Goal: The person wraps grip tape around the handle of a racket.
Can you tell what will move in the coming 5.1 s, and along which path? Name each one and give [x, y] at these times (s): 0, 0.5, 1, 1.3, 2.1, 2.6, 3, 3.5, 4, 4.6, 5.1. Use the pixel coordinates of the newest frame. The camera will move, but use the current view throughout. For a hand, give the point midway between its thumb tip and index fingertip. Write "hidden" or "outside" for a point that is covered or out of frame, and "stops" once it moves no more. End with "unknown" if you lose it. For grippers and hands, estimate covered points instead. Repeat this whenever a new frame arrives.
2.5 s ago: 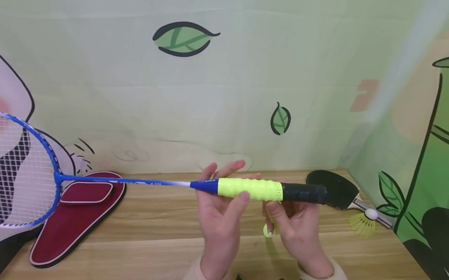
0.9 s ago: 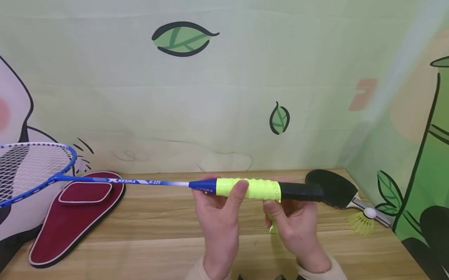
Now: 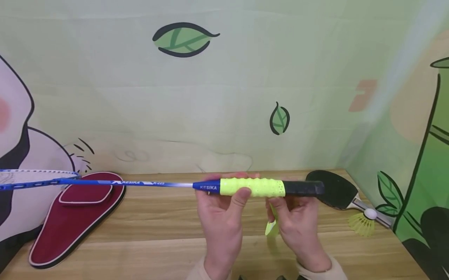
blue badminton racket: [158, 184] [154, 184] [153, 187] [152, 187] [149, 185] [149, 180] [150, 184] [148, 183] [149, 180] [153, 181] [153, 180]

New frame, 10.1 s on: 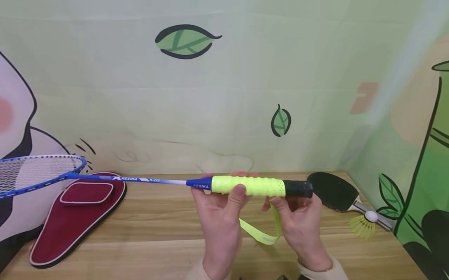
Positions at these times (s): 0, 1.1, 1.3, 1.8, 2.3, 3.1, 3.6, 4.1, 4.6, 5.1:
blue badminton racket: [152, 180] [143, 186] [143, 187] [144, 187] [148, 182] [147, 188] [149, 185] [151, 186] [150, 183] [151, 179]
right hand: [263, 186] [262, 191] [265, 196] [262, 182] [264, 189] [263, 187] [268, 178] [269, 183] [271, 183] [272, 188]

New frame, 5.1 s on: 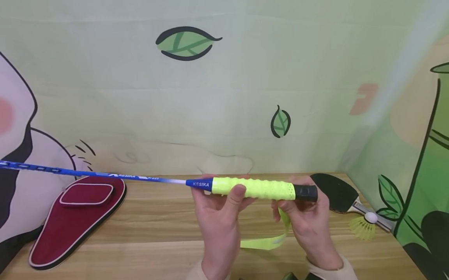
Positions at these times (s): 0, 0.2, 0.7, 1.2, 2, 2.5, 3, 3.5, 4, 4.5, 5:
blue badminton racket: [151, 180] [151, 190] [155, 184] [153, 186] [150, 186] [150, 181] [149, 182] [151, 183] [148, 186] [144, 189] [144, 190]
right hand: [271, 189] [270, 183] [275, 189] [272, 186] [270, 188] [270, 192] [273, 192] [274, 189] [271, 188] [269, 188] [272, 180]

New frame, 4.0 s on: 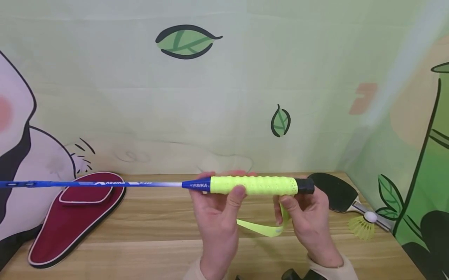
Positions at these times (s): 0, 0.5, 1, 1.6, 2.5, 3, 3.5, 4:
blue badminton racket: [147, 184] [144, 187] [144, 188] [141, 184] [144, 179] [147, 172] [145, 181] [145, 182]
right hand: [271, 187] [269, 187] [271, 179] [269, 183] [270, 187] [275, 195] [271, 190] [271, 193]

